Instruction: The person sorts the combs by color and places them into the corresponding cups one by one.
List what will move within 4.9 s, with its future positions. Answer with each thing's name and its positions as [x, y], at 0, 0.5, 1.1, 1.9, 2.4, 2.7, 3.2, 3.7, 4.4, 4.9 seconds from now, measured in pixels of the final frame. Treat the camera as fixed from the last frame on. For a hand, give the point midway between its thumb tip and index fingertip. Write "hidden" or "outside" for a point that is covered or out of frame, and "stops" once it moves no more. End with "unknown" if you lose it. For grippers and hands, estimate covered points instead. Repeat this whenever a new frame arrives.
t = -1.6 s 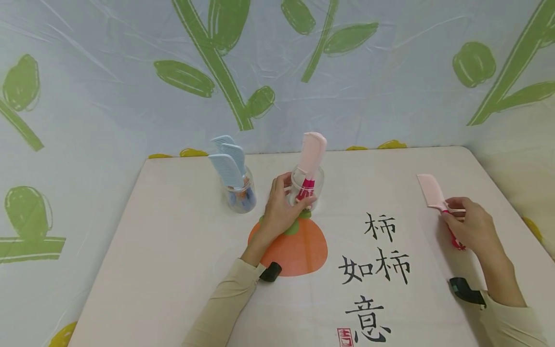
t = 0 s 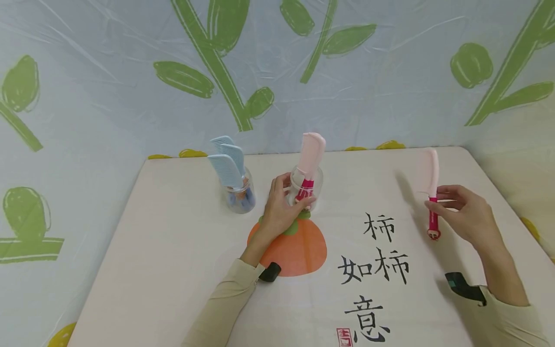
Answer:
pink comb with magenta handle: [432, 192] [418, 182] [395, 170] [376, 154] [369, 147] [364, 142] [355, 137] [338, 135] [308, 157] [304, 162]
right hand: [439, 198] [427, 189] [405, 179] [384, 165] [375, 160] [369, 156] [358, 148] [341, 149] [317, 164] [317, 167]

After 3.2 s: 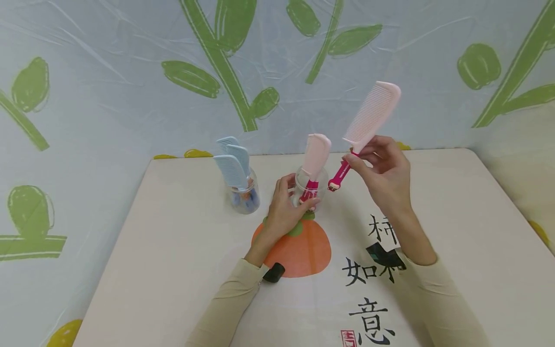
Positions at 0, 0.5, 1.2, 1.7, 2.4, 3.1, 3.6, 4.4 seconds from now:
pink comb with magenta handle: [362, 137] [345, 135] [313, 157] [309, 163] [315, 160] [312, 162] [318, 156] [305, 175]
right hand: [364, 149] [347, 149] [323, 164] [322, 168] [327, 166] [324, 169] [329, 164] [317, 178]

